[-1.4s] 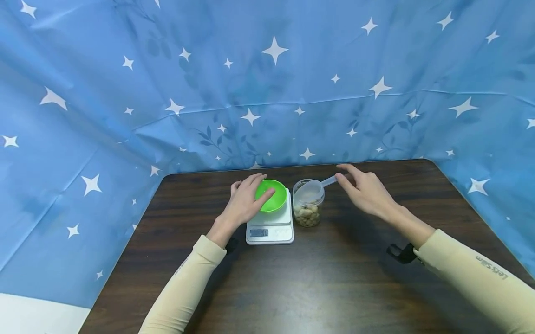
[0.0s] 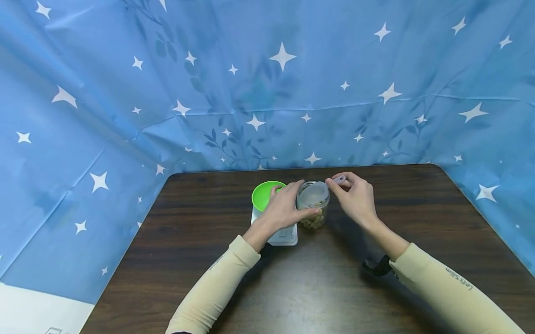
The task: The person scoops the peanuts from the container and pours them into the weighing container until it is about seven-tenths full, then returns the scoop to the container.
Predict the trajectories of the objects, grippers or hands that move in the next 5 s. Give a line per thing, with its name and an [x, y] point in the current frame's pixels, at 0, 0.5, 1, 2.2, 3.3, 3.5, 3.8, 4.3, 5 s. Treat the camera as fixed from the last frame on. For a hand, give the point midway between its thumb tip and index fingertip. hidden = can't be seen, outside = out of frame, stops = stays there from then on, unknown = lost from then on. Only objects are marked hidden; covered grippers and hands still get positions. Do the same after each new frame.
translucent plastic scoop: [319, 191] [321, 189] [326, 181] [316, 191] stops
right hand: [334, 180] [337, 171] [336, 169] [316, 176] [321, 173] stops

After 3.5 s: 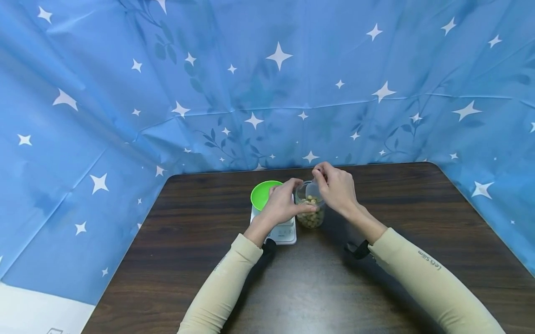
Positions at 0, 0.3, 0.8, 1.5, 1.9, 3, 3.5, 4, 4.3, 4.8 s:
right hand: [318, 172] [318, 172] [317, 171] [319, 171] [319, 171] [320, 168] [317, 169] [324, 164] [324, 165] [333, 160]

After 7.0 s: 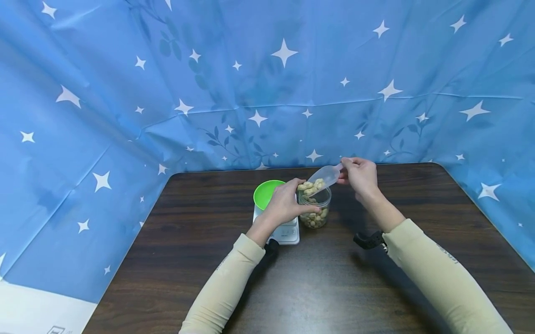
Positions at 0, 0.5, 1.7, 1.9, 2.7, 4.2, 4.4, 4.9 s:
translucent plastic scoop: [323, 179] [325, 178] [306, 169] [301, 171] [294, 173] [326, 176] [326, 179] [322, 181]
left hand: [318, 195] [316, 193] [273, 196] [273, 197] [275, 199] [314, 194] [318, 195] [319, 195]
right hand: [346, 160] [349, 161] [331, 151] [327, 151] [310, 151] [348, 154] [345, 156] [335, 159]

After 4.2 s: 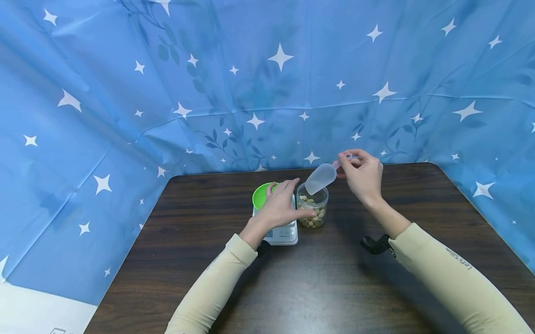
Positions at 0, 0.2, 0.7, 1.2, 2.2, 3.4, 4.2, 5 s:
translucent plastic scoop: [323, 176] [323, 179] [319, 182] [314, 185] [314, 187] [316, 185] [320, 178] [324, 175]
right hand: [344, 155] [341, 156] [332, 160] [320, 168] [326, 162] [331, 160] [341, 156] [347, 156]

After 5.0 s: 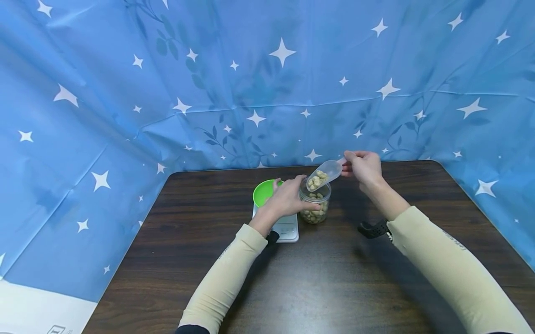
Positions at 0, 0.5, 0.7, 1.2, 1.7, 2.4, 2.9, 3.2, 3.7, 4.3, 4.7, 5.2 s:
translucent plastic scoop: [326, 173] [325, 168] [323, 166] [308, 166] [294, 172] [289, 170] [297, 168] [307, 165] [319, 169] [317, 179] [314, 182] [314, 183]
left hand: [318, 191] [310, 189] [302, 188] [274, 191] [272, 197] [272, 197] [274, 196] [283, 192] [303, 189] [315, 191] stops
right hand: [349, 154] [349, 148] [347, 146] [331, 146] [313, 149] [305, 145] [314, 141] [324, 137] [333, 142] [323, 156] [315, 165] [312, 169]

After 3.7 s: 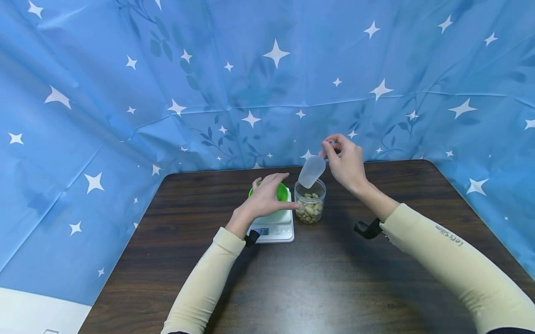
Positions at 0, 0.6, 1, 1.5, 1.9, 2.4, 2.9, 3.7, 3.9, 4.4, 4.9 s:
translucent plastic scoop: [313, 169] [311, 179] [309, 182] [309, 183] [308, 186] [308, 188] stops
left hand: [298, 189] [310, 191] stops
right hand: [327, 142] [317, 156] [310, 165] [307, 169] [305, 176] [304, 176] [306, 175] [304, 179] [306, 177] [307, 175] [310, 169]

